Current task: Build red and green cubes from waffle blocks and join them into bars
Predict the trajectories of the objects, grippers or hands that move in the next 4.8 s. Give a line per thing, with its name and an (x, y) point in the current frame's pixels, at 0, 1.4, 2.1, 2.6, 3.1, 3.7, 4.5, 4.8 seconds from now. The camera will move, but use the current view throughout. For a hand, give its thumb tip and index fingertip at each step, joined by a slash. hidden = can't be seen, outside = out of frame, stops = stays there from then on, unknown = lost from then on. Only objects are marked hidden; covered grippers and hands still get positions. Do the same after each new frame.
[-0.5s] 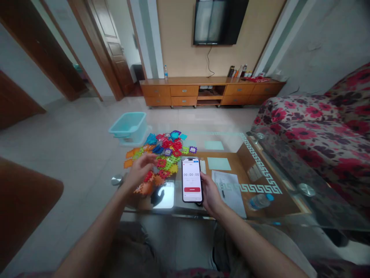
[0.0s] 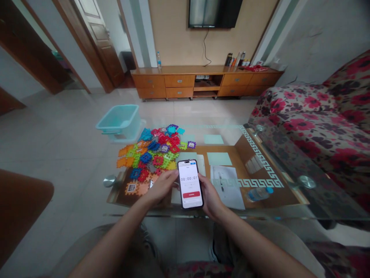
smartphone: (190, 184) (303, 193) outside outside outside hidden hidden hidden
left hand: (181, 172)/(186, 175) (177, 179)/(180, 171) (174, 177)/(174, 172) (166, 174)/(167, 169) (150, 160)/(150, 155) (164, 163)/(166, 156) (159, 167)/(163, 156) (158, 168)/(163, 158)
right hand: (196, 174)/(190, 174) (289, 205)/(308, 187) unknown

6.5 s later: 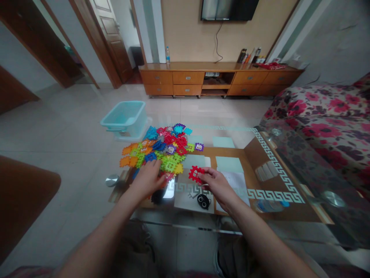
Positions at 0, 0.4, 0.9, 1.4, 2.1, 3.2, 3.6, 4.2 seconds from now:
red waffle block: (196, 175) (195, 175) (198, 181) (194, 177) (191, 180) (189, 178) (190, 180) (192, 189)
red waffle block: (168, 178) (168, 177) (158, 173) (180, 176) (186, 180) (186, 179) (187, 180) (191, 189)
left hand: (165, 174)/(162, 167) (168, 180)/(166, 167) (161, 179)/(158, 168) (182, 187)/(184, 167) (189, 190)/(190, 167) (185, 178)/(185, 172) (186, 177)/(187, 175) (188, 201)/(192, 184)
right hand: (197, 174)/(198, 172) (197, 175)/(198, 174) (198, 178)/(195, 177) (196, 174)/(194, 172) (192, 181)/(190, 173) (190, 187)/(188, 167) (189, 190)/(187, 171) (196, 197)/(191, 184)

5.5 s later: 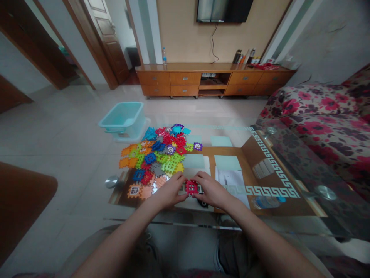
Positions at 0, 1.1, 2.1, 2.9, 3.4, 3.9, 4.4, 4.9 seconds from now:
red waffle block: (192, 187) (202, 187) (201, 187) (197, 182) (196, 182) (195, 183) (196, 188) (196, 188)
red waffle block: (190, 188) (190, 187) (190, 187) (185, 178) (183, 179) stops
left hand: (187, 195)/(190, 185) (187, 193)/(188, 186) (186, 192)/(187, 185) (192, 183)/(187, 176) (191, 184)/(187, 178) (191, 184)/(187, 176) (193, 183)/(189, 175) (192, 184)/(190, 182)
right hand: (194, 196)/(191, 185) (204, 193)/(198, 183) (202, 195)/(198, 185) (195, 188)/(192, 176) (192, 189)/(190, 179) (191, 189)/(189, 178) (192, 181)/(191, 176) (193, 180)/(192, 180)

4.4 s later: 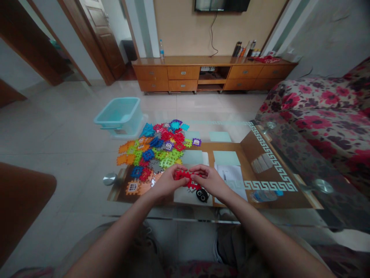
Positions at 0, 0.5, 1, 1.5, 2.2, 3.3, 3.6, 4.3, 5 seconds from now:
red waffle block: (182, 176) (182, 178) (181, 176) (183, 177) (187, 182) stops
red waffle block: hidden hidden hidden hidden hidden hidden hidden (177, 137) (168, 135)
left hand: (191, 179)/(187, 171) (190, 180)/(189, 178) (192, 180)/(188, 177) (188, 182)/(185, 170) (187, 192)/(189, 176) (189, 190)/(191, 183) (189, 189)/(190, 184) (187, 189)/(192, 181) (174, 173)/(176, 174)
right hand: (190, 177)/(189, 172) (191, 176)/(190, 176) (190, 176)/(189, 175) (191, 172)/(189, 174) (201, 177)/(198, 178) (198, 189)/(195, 181) (196, 189)/(194, 186) (196, 176)/(194, 172) (168, 136)/(169, 135)

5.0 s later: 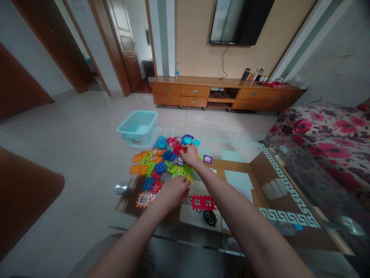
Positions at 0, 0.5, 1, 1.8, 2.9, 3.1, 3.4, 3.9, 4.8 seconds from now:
red waffle block: (209, 203) (209, 203) (209, 203) (209, 203) (209, 203) (209, 203) (209, 203) (213, 202) (221, 191)
red waffle block: (197, 202) (197, 202) (197, 202) (197, 202) (197, 202) (197, 202) (197, 202) (200, 199) (197, 191)
red waffle block: (183, 150) (182, 149) (198, 171) (210, 190) (218, 191) (218, 192) (214, 201) (218, 200) (226, 190)
red waffle block: (178, 150) (178, 148) (194, 169) (203, 190) (198, 199) (198, 201) (200, 201) (202, 197) (199, 189)
left hand: (187, 190)/(188, 190) (187, 188)/(188, 189) (197, 182)/(191, 170) (206, 196)/(205, 180) (198, 210)/(204, 193) (198, 211)/(204, 195) (196, 210)/(204, 198) (202, 207)/(209, 192) (200, 200)/(202, 182)
right hand: (181, 151)/(182, 149) (182, 150)/(181, 148) (201, 171)/(202, 172) (209, 190)/(206, 189) (226, 198)/(218, 194) (227, 202)/(217, 195) (212, 204)/(207, 193) (209, 208)/(203, 191) (216, 200)/(216, 183)

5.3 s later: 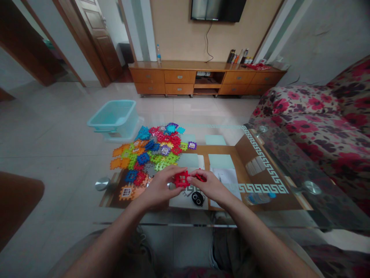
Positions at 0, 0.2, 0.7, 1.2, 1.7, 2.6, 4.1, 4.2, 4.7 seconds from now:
red waffle block: (199, 178) (200, 177) (201, 177) (201, 177) (198, 176) (188, 181) (186, 186) (187, 185) (190, 184)
red waffle block: (182, 180) (183, 177) (184, 179) (183, 181) (181, 178) (184, 181) (182, 186) (183, 185) (188, 185)
red waffle block: (199, 177) (201, 176) (201, 176) (202, 176) (197, 174) (189, 180) (187, 185) (188, 184) (191, 182)
red waffle block: (182, 178) (183, 176) (186, 177) (185, 179) (182, 176) (186, 180) (184, 185) (185, 184) (189, 183)
left hand: (185, 188)/(188, 170) (185, 187)/(182, 160) (179, 179)/(181, 173) (181, 179)/(182, 173) (178, 174)/(181, 167) (183, 180)/(187, 176) (181, 179)/(186, 179) (182, 177)/(188, 178) (186, 195)/(187, 174)
right hand: (187, 177)/(187, 180) (188, 175)/(189, 179) (189, 176)/(189, 181) (187, 179)/(189, 176) (191, 184)/(188, 167) (184, 192)/(182, 170) (184, 201)/(180, 174) (185, 197)/(181, 175) (193, 192)/(185, 177)

